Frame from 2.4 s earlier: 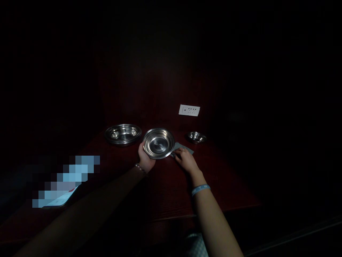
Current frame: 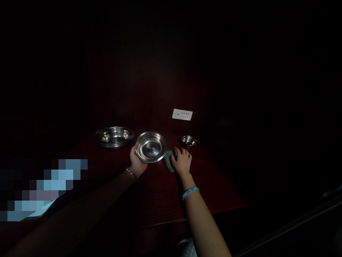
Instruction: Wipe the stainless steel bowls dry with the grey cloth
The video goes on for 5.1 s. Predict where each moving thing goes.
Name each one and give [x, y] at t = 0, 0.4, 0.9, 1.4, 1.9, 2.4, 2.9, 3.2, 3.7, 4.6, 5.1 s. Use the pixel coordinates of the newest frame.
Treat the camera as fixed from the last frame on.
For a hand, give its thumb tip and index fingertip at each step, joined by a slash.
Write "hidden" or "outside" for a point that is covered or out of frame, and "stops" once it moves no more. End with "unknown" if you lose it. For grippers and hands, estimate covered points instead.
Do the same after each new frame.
right hand: [173, 154]/[175, 147] [162, 158]/[167, 151] [165, 157]/[164, 151] [161, 159]/[161, 155] [166, 157]/[169, 151] [163, 158]/[173, 149] [162, 158]/[172, 151] [161, 159]/[170, 151] [176, 156]/[180, 152] [174, 157]/[179, 153] [175, 149]/[176, 145]

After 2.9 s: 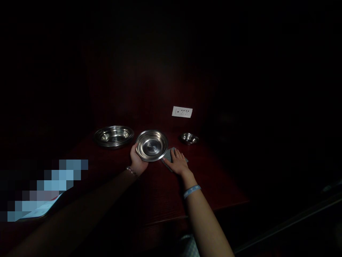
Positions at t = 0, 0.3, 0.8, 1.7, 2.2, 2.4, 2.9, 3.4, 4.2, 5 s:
medium stainless steel bowl: [152, 146] [152, 145] [152, 145] [152, 145] [151, 146] [153, 146] [155, 148] [157, 147] [158, 147] [164, 145]
grey cloth: [174, 158] [174, 158] [172, 159] [171, 159] [170, 156] [172, 155] [173, 152] [167, 151] [169, 151] [172, 151]
left hand: [138, 143]/[144, 139] [138, 142]/[144, 139] [138, 142]/[144, 139] [138, 142]/[144, 139] [138, 142]/[143, 139] [139, 142]/[144, 139] [143, 142]/[148, 140] [144, 141]/[149, 139] [147, 141]/[152, 138] [157, 143]/[155, 137]
right hand: [163, 156]/[172, 149] [162, 157]/[171, 149] [177, 154]/[181, 149] [175, 155]/[179, 151] [176, 147]/[177, 142] [180, 144]/[180, 139] [176, 142]/[177, 135] [167, 149]/[167, 146] stops

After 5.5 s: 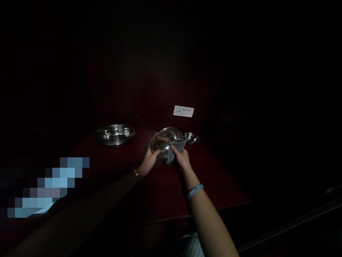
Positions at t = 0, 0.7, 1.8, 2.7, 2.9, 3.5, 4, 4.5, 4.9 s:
left hand: [161, 148]/[157, 136] [159, 145]/[159, 136] [168, 153]/[162, 140] [160, 148]/[159, 138] [158, 148]/[160, 142] [159, 150]/[160, 141] [162, 151]/[164, 146] [165, 153]/[167, 147] [168, 156]/[170, 146]

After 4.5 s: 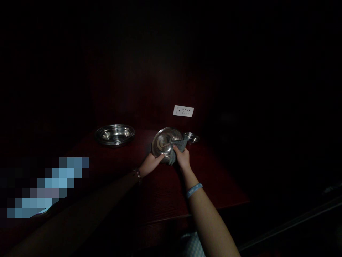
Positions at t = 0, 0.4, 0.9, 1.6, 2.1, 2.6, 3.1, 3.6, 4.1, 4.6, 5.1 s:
medium stainless steel bowl: [167, 143] [168, 144] [168, 145] [169, 146] [170, 148] [171, 151] [171, 151] [170, 151] [171, 146] [169, 146] [171, 150]
grey cloth: [177, 148] [176, 149] [177, 148] [180, 147] [183, 145] [185, 144] [185, 145] [185, 144] [181, 148] [180, 149] [186, 146]
left hand: [165, 153]/[167, 147] [168, 156]/[170, 146] [164, 155]/[167, 148] [163, 156]/[167, 152] [164, 157]/[168, 154] [165, 160]/[169, 158] [166, 159]/[169, 152] [168, 158]/[170, 151] [168, 158]/[168, 146] [165, 155]/[168, 149] [164, 158]/[167, 148]
right hand: [173, 145]/[174, 146] [172, 145]/[173, 145] [173, 145]/[174, 144] [176, 144]/[177, 144] [178, 145]/[179, 144] [181, 145]/[182, 142] [181, 145]/[181, 142] [180, 145]/[180, 144] [178, 145]/[178, 144] [176, 146]/[176, 146] [181, 146]/[180, 145]

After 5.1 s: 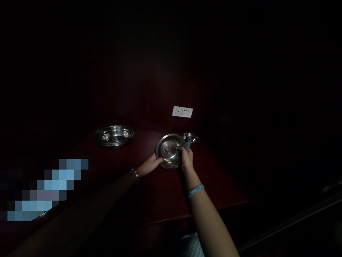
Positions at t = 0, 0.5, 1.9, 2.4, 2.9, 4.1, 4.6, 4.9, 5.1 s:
grey cloth: [185, 146] [182, 149] [183, 146] [182, 148] [181, 149] hidden [191, 146] [193, 147] [194, 147]
left hand: [164, 159]/[167, 149] [166, 157]/[168, 149] [162, 156]/[164, 148] [166, 155]/[166, 148] [167, 157]/[168, 150] [159, 152]/[161, 151] [156, 150]/[159, 149] [157, 145]/[160, 145] [156, 145]/[159, 145]

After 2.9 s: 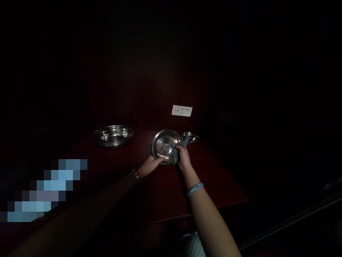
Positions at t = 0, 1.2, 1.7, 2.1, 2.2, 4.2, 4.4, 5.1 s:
grey cloth: [180, 148] hidden [190, 145] [192, 146] [193, 146] [164, 147] stops
left hand: [165, 156]/[167, 150] [158, 152]/[160, 150] [155, 149]/[158, 148] [156, 145]/[159, 145] [155, 144]/[158, 145] unknown

